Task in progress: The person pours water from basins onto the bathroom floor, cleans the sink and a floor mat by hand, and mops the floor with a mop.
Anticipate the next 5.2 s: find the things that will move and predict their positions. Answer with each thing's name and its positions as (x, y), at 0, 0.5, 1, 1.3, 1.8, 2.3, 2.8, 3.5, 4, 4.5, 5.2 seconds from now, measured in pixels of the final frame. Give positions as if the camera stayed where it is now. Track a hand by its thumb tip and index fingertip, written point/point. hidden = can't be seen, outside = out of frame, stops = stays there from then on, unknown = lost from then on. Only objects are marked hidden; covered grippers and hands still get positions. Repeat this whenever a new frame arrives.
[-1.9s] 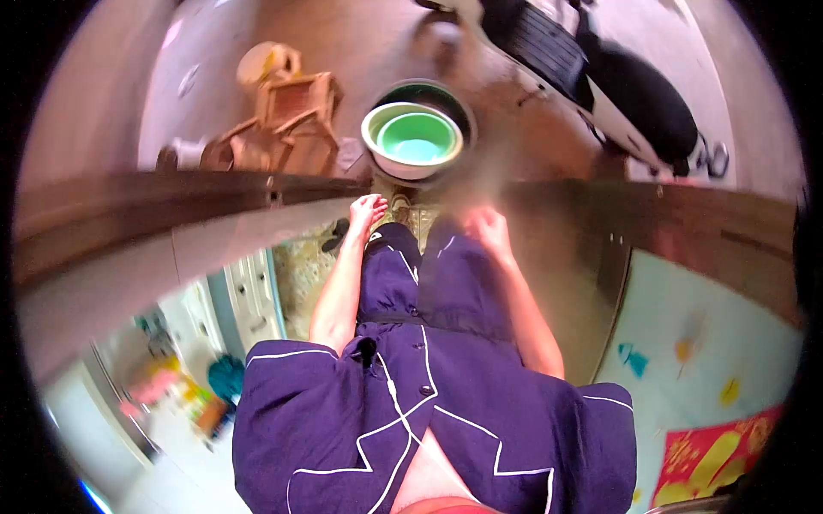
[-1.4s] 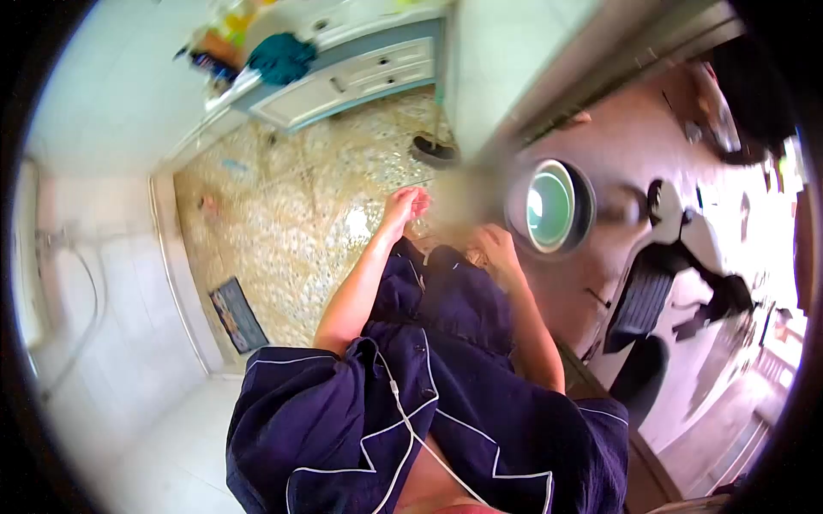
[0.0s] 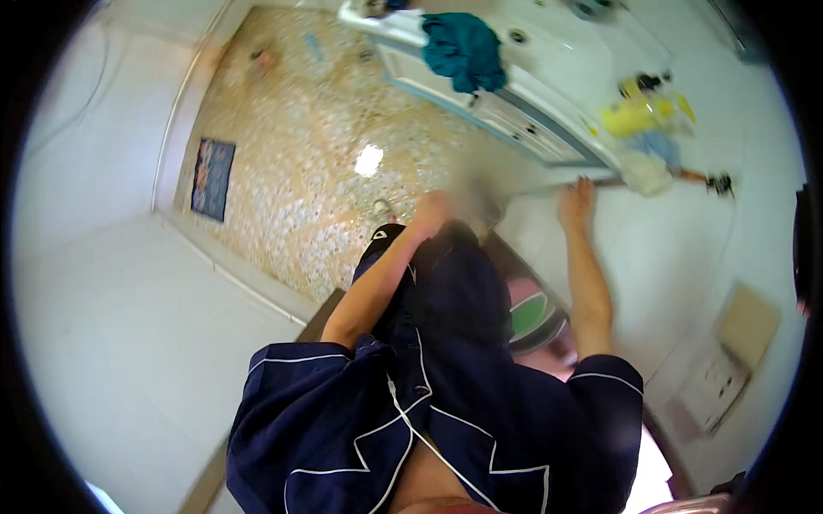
long-handled broom with green collar: (547, 190) (532, 214) (459, 185) (371, 154) (335, 134) (283, 96) (255, 85) (243, 31) (259, 57) (274, 65) (274, 65)
light blue scrub brush: (314, 48) (314, 48) (314, 48) (314, 48) (314, 48) (314, 48) (314, 48) (314, 48) (314, 48) (314, 48) (264, 21)
left hand: (447, 197)/(450, 200) (415, 203)/(422, 208) (365, 206)/(374, 209) (326, 208)/(335, 210) (298, 182)/(307, 183) (280, 135)/(289, 138) (253, 104)/(256, 110) (241, 46)/(243, 52) (254, 98)/(255, 104) (263, 98)/(264, 98) (242, 39)/(246, 44)
right hand: (568, 188)/(575, 182) (562, 226)/(565, 223) (478, 208)/(487, 213) (400, 202)/(409, 202) (364, 159)/(366, 165) (294, 121)/(297, 126) (257, 106)/(258, 115) (235, 47)/(235, 51) (303, 53)/(308, 54) (312, 64)/(314, 64) (260, 41)/(261, 42)

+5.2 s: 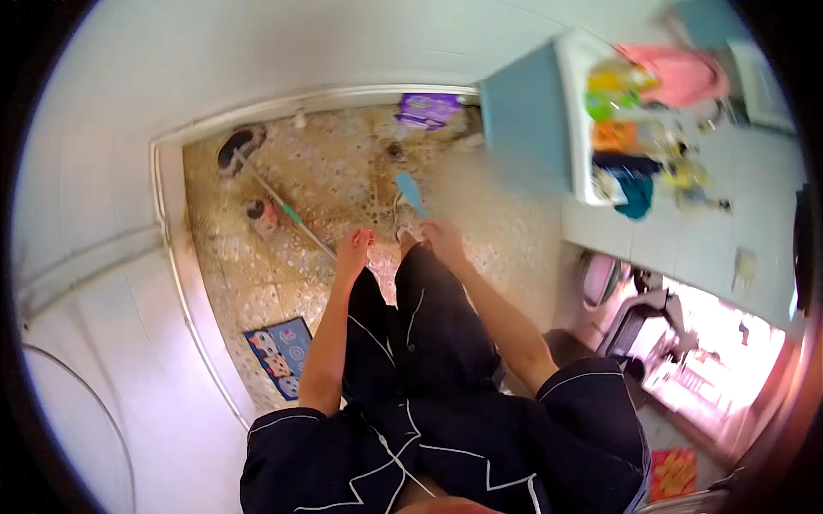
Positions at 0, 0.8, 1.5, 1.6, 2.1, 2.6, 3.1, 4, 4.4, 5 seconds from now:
light blue scrub brush: (413, 197) (567, 280) (666, 232) (674, 222) (672, 184) (669, 179) (668, 174) (662, 156) (666, 141) (672, 120)
small beige rag: (606, 188) (606, 188) (606, 188) (606, 188) (606, 188) (606, 188) (616, 188) (596, 125) (608, 148) (613, 147)
left hand: (367, 231)/(371, 233) (562, 288)/(551, 294) (668, 216)/(666, 214) (673, 211)/(674, 204) (665, 189)/(666, 183) (637, 205)/(641, 194) (623, 194)/(621, 192) (600, 130)/(596, 122) (611, 150)/(607, 145) (616, 147)/(611, 141)
right hand: (429, 229)/(424, 228) (571, 314)/(566, 306) (660, 260)/(656, 253) (668, 249)/(664, 244) (671, 207)/(672, 204) (672, 200)/(674, 195) (673, 197)/(672, 195) (668, 180)/(665, 180) (669, 167)/(665, 169) (659, 116)/(654, 116)

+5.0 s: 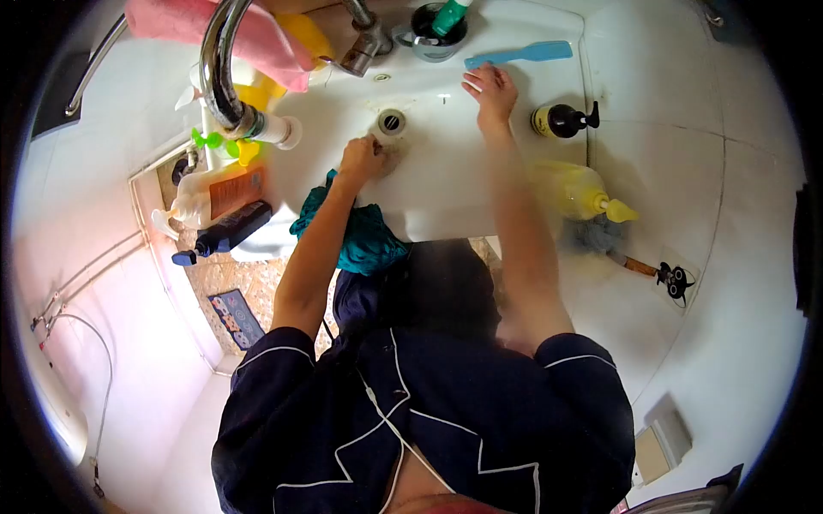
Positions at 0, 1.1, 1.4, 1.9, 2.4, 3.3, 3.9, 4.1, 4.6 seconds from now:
small beige rag: (385, 152) (425, 106) (438, 147) (365, 105) (426, 141) (430, 120) (416, 153) (399, 139) (397, 140)
left hand: (380, 152)/(376, 144) (418, 113)/(417, 102) (429, 162)/(429, 154) (363, 108)/(355, 100) (424, 153)/(426, 142) (425, 144)/(431, 122) (406, 171)/(406, 164) (394, 150)/(390, 135) (393, 146)/(387, 121)
right hand: (487, 65)/(481, 67) (428, 140)/(423, 116) (443, 170)/(436, 159) (373, 118)/(371, 106) (429, 160)/(429, 146) (444, 135)/(444, 125) (422, 163)/(419, 156) (410, 148)/(407, 140) (413, 153)/(410, 137)

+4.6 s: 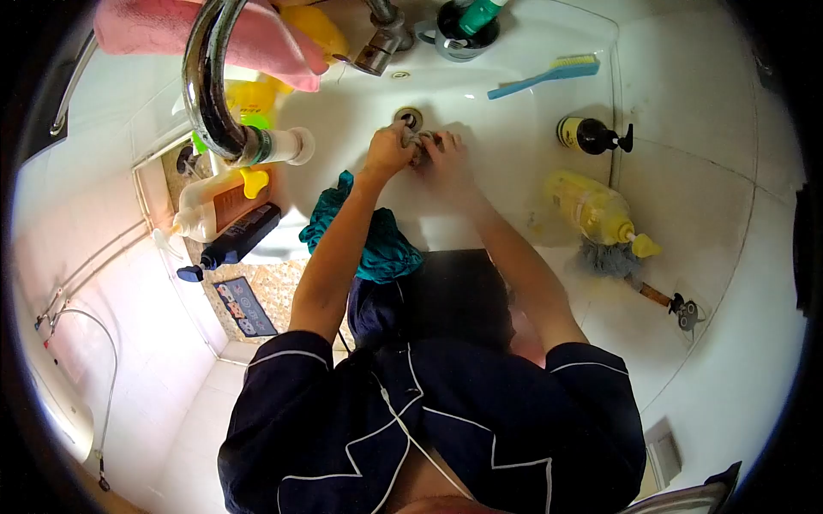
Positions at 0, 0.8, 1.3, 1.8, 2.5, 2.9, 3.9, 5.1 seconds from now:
small beige rag: (414, 141) (436, 173) (436, 207) (389, 192) (452, 147) (357, 118) (339, 119) (384, 320)
left hand: (410, 148)/(405, 120) (424, 173)/(420, 172) (431, 206)/(429, 201) (379, 216)/(357, 211) (374, 177)/(377, 167) (371, 155)/(361, 127) (360, 147)/(350, 124) (334, 315)/(341, 294)
right hand: (431, 157)/(429, 140) (436, 182)/(436, 173) (448, 213)/(449, 200) (412, 195)/(413, 179) (451, 162)/(455, 148) (370, 135)/(368, 123) (351, 131)/(347, 127) (407, 297)/(405, 278)

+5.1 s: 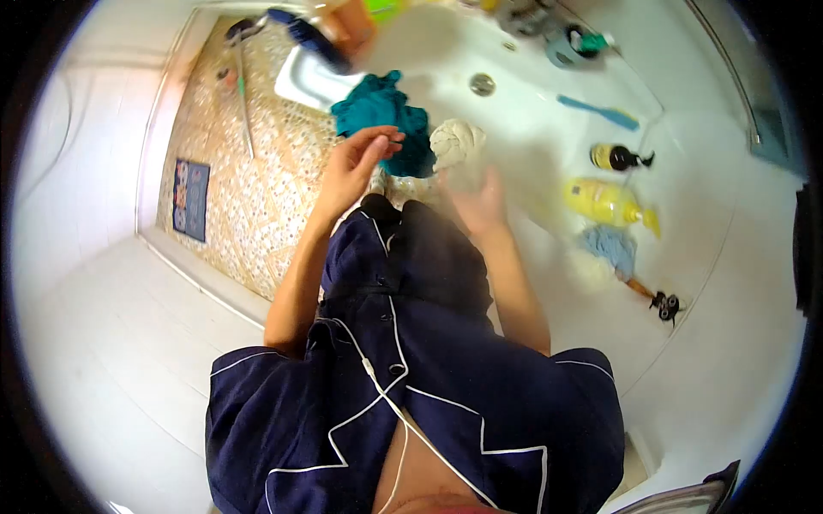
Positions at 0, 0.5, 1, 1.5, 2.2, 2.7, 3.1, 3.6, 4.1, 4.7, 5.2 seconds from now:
small beige rag: (458, 145) (230, 179) (196, 98) outside outside hidden hidden hidden hidden hidden hidden
blue cartoon cat floor mat: (190, 199) (190, 199) (190, 199) (190, 199) (190, 199) (190, 199) (190, 199) (190, 199) (190, 199) (190, 199) (169, 203)
left hand: (383, 139)/(396, 131) (256, 177)/(253, 166) (227, 101)/(229, 93) outside (231, 65)/(240, 68) (178, 150)/(186, 147) (155, 202)/(160, 198) (150, 220)/(155, 215) (172, 197)/(175, 194) (192, 206)/(197, 204) (165, 211)/(168, 207)
right hand: (447, 176)/(456, 157) (272, 166)/(275, 163) (134, 143)/(125, 130) unknown

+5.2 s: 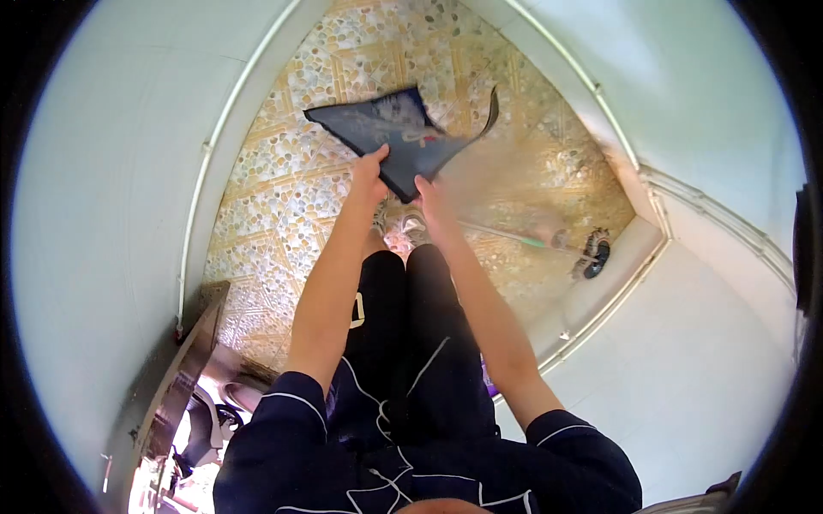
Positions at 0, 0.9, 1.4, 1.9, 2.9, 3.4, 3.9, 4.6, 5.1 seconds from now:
blue cartoon cat floor mat: (401, 136) (279, 415) (273, 445) (242, 459) (235, 463) (238, 472) (239, 454) stops
left hand: (384, 144)/(392, 143) (293, 460)/(289, 450) (289, 479)/(288, 476) (254, 485)/(254, 480) (233, 472)/(234, 467) (239, 475)/(240, 469) (249, 463)/(252, 461) (254, 462)/(253, 460) (254, 456)/(256, 452)
right hand: (420, 178)/(417, 177) (271, 422)/(269, 420) (260, 445)/(262, 445) (224, 452)/(235, 458) (234, 471)/(226, 454) (235, 480)/(233, 475) (224, 456)/(223, 449) (214, 458)/(218, 456) (229, 453)/(232, 450)

